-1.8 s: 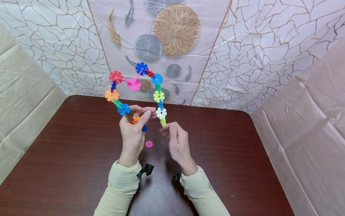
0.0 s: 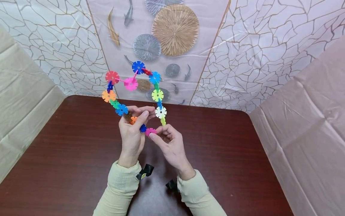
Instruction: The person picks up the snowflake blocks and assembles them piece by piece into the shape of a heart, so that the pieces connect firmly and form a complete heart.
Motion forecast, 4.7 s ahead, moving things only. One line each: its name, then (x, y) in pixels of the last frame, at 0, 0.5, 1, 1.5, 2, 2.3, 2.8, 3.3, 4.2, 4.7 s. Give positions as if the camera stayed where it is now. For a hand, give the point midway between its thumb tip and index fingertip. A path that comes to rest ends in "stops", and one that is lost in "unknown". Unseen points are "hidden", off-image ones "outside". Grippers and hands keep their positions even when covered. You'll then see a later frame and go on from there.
multicolored snowflake block heart: (136, 97) (136, 97) (142, 98) (149, 101) (158, 104) (160, 106) (161, 107) stops
magenta snowflake block: (151, 133) (151, 131) (155, 130) (154, 134) (155, 137) stops
left hand: (147, 110) (149, 111) (154, 115) (158, 115) (161, 112) (157, 110) stops
right hand: (157, 134) (156, 133) (159, 132) (170, 128) (171, 131) (171, 134) (173, 134) (172, 131) (171, 132) (169, 133)

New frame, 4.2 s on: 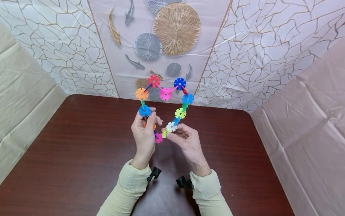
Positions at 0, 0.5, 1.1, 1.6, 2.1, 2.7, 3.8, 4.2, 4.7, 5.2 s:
multicolored snowflake block heart: (164, 107) (163, 107) (162, 108) (162, 108) (159, 108) (168, 105) (173, 107) (172, 107) (174, 110) (171, 108)
magenta snowflake block: (158, 138) (157, 139) (157, 139) (157, 139) (156, 138) (163, 135) (169, 132) (169, 134) stops
right hand: (172, 132) (169, 133) (171, 133) (170, 134) (169, 135) (176, 129) (193, 112) (192, 113) (192, 114) (187, 122)

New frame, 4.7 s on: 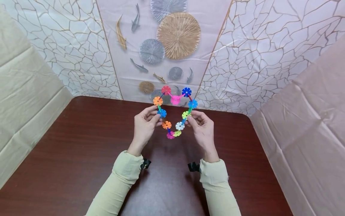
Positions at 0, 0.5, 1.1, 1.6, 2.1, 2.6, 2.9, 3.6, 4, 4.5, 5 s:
multicolored snowflake block heart: (175, 110) (172, 109) (170, 104) (163, 104) (161, 104) (161, 104) (167, 103) (170, 101) (167, 101) (170, 102) (177, 101)
magenta snowflake block: (171, 135) (171, 134) (161, 133) (160, 132) (160, 133) (162, 133) (163, 134) hidden hidden hidden (171, 129)
left hand: (162, 111) (161, 109) (153, 103) (145, 101) (145, 103) (144, 104) (147, 105) (158, 108) (154, 109) (155, 109) (164, 108)
right hand: (192, 114) (188, 122) (183, 125) (179, 126) (179, 125) (178, 123) (181, 123) (183, 123) (181, 124) (179, 126) (187, 121)

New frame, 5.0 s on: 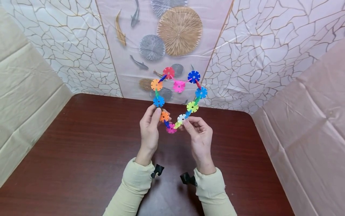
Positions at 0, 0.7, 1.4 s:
multicolored snowflake block heart: (178, 100) (175, 107) (172, 133)
magenta snowflake block: (171, 128) (175, 134) (172, 152)
left hand: (164, 106) (163, 109) (163, 132)
right hand: (188, 120) (190, 121) (185, 143)

